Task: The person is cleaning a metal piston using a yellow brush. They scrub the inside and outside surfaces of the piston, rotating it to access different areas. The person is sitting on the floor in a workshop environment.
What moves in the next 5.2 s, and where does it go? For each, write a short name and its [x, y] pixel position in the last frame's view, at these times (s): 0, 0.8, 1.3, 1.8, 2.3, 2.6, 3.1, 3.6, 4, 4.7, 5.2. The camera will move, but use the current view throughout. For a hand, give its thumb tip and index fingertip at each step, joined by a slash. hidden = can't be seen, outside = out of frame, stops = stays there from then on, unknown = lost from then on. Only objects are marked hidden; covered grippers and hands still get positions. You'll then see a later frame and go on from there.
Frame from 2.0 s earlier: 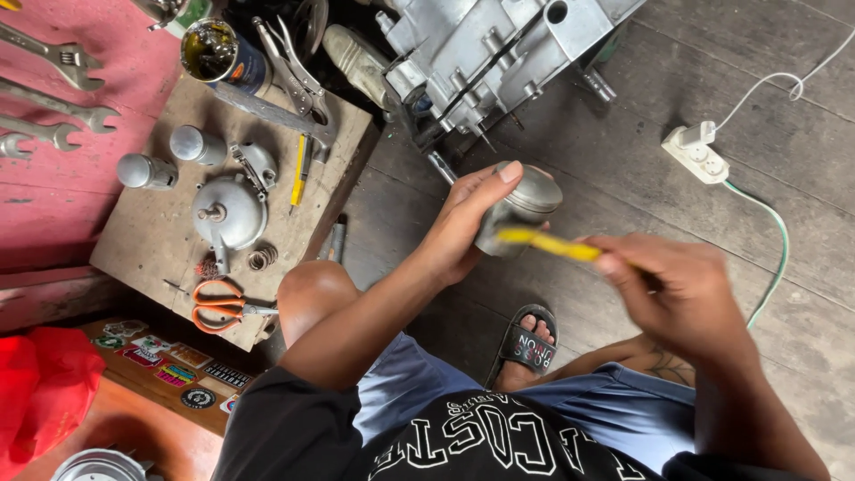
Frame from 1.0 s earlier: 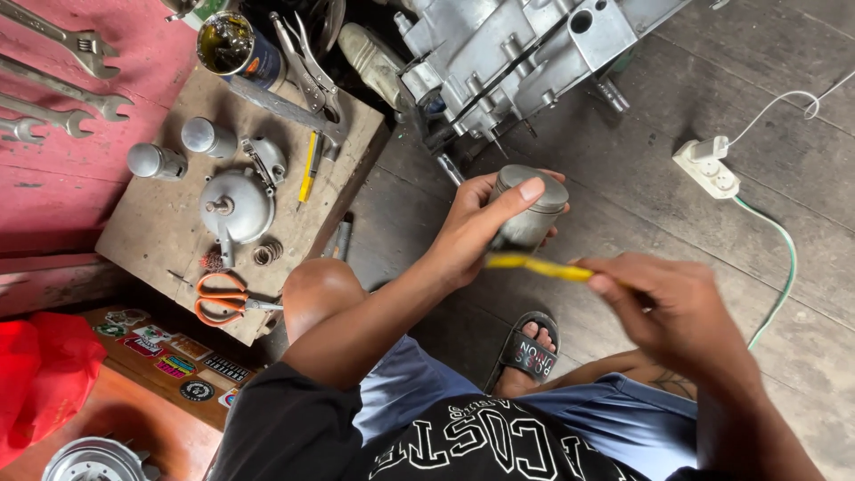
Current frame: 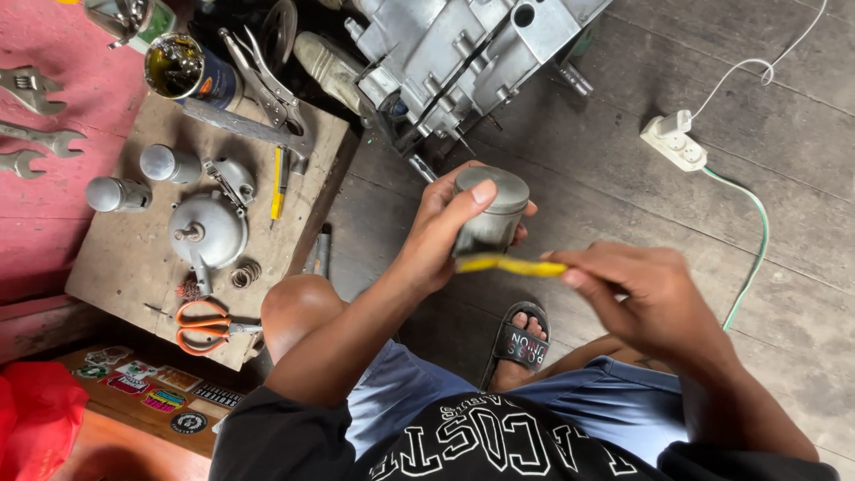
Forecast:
yellow brush: [534, 269] [527, 280] [543, 279] [563, 244] [565, 243] [547, 264] [549, 264] [540, 273] [564, 248] stops
left hand: [492, 186]/[508, 194] [503, 195]/[510, 193] [476, 168]/[507, 194] [487, 176]/[510, 192] [474, 161]/[529, 180] [495, 189]/[527, 191] [474, 167]/[530, 190] [489, 189]/[523, 187] [481, 171]/[532, 188] [471, 169]/[528, 189] [491, 194]/[531, 187]
right hand: [571, 275]/[553, 259] [555, 289]/[541, 273] [577, 279]/[560, 267] [582, 268]/[571, 251] [589, 260]/[574, 244] [579, 273]/[565, 254] [584, 271]/[567, 254] [578, 277]/[560, 262] [587, 265]/[571, 251] [588, 271]/[575, 250] [584, 273]/[570, 251]

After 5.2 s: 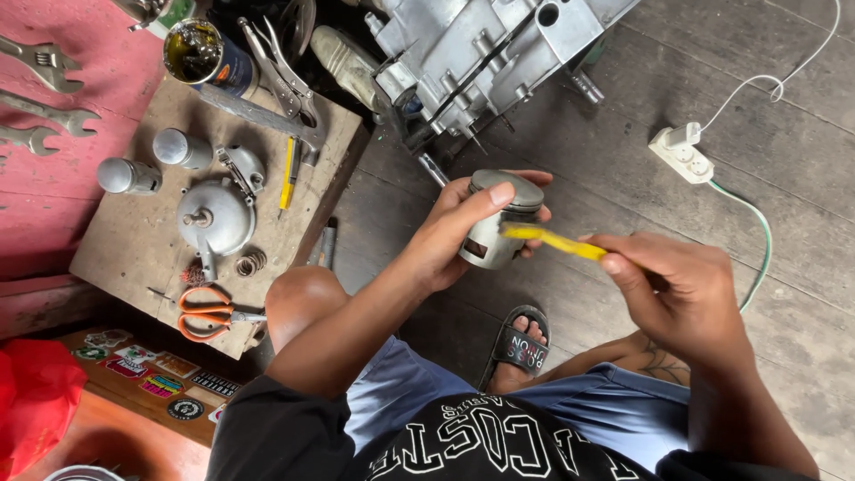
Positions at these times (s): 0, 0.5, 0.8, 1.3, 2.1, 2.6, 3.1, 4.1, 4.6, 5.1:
yellow brush: [574, 247] [570, 240] [562, 247] [556, 257] [552, 259] [567, 249] stops
left hand: [506, 187]/[544, 184] [501, 167]/[538, 182] [508, 182]/[540, 187] [510, 186]/[542, 189] [491, 167]/[531, 187] [488, 162]/[537, 185] [501, 177]/[538, 188] [502, 167]/[527, 201] [511, 182]/[522, 190] [502, 172]/[541, 193]

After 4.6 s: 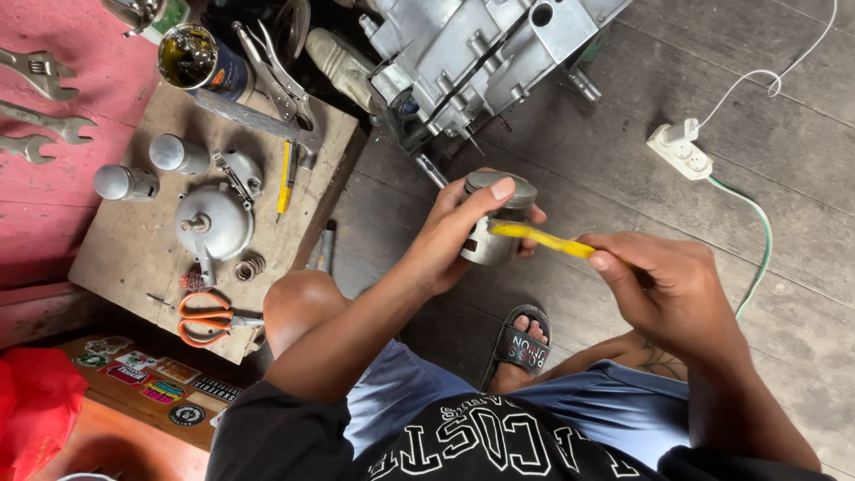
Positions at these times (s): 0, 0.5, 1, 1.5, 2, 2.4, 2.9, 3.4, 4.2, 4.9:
yellow brush: [562, 244] [566, 247] [566, 248] [564, 249] [569, 246] [539, 268] [534, 272] [540, 267] [556, 256] [535, 272]
left hand: [508, 185]/[519, 193] [499, 176]/[538, 196] [505, 189]/[522, 185] [502, 182]/[515, 193] [494, 171]/[534, 183] [504, 182]/[533, 186] [501, 179]/[535, 190] [494, 174]/[533, 187] stops

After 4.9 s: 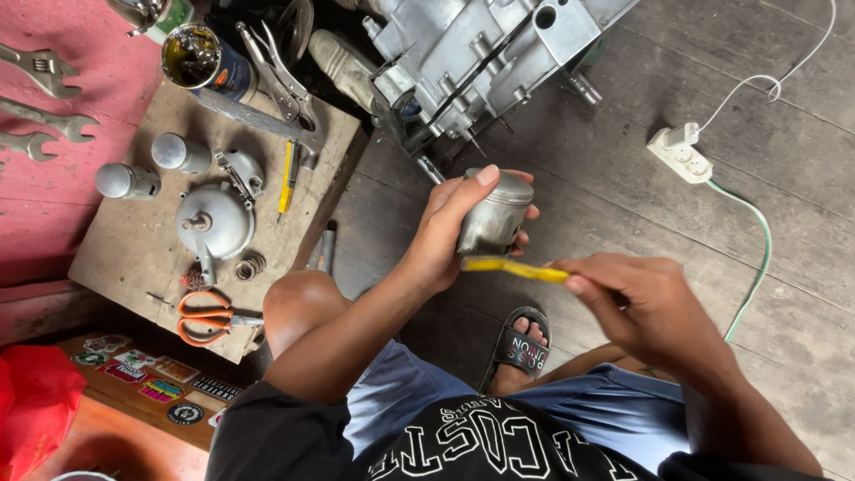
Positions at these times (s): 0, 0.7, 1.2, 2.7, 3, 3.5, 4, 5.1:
yellow brush: [537, 273] [547, 265] [557, 255] [569, 246] [554, 255] [554, 257] [562, 251] [533, 275]
right hand: [574, 281]/[558, 265] [580, 274]/[561, 262] [585, 269]/[568, 252] [590, 264]/[572, 251] [583, 268]/[566, 255] [583, 269]/[565, 257] [589, 264]/[571, 252] [573, 279]/[555, 266]

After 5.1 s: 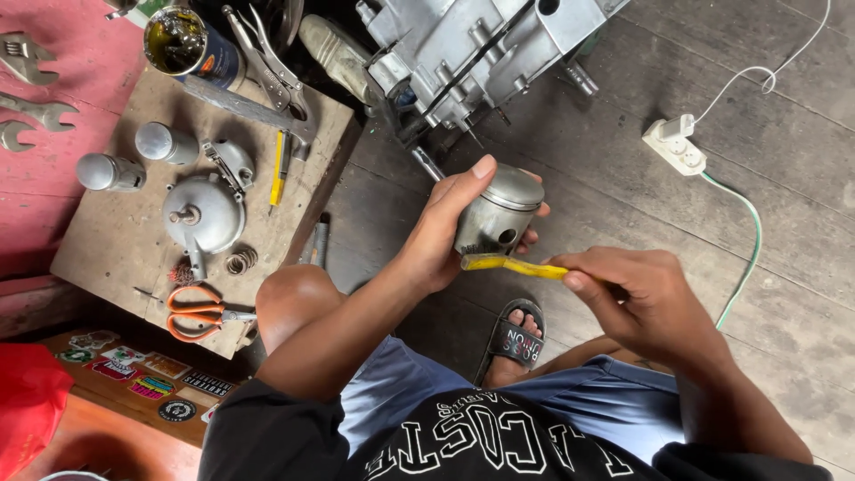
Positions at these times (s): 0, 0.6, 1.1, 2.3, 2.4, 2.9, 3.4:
yellow brush: [536, 270] [581, 242] [578, 251] [556, 259] [562, 253] [552, 256] [556, 259]
right hand: [577, 274]/[558, 260] [598, 266]/[579, 250] [597, 268]/[580, 254] [591, 265]/[574, 252] [592, 264]/[573, 253] [589, 265]/[572, 251] [594, 263]/[578, 253]

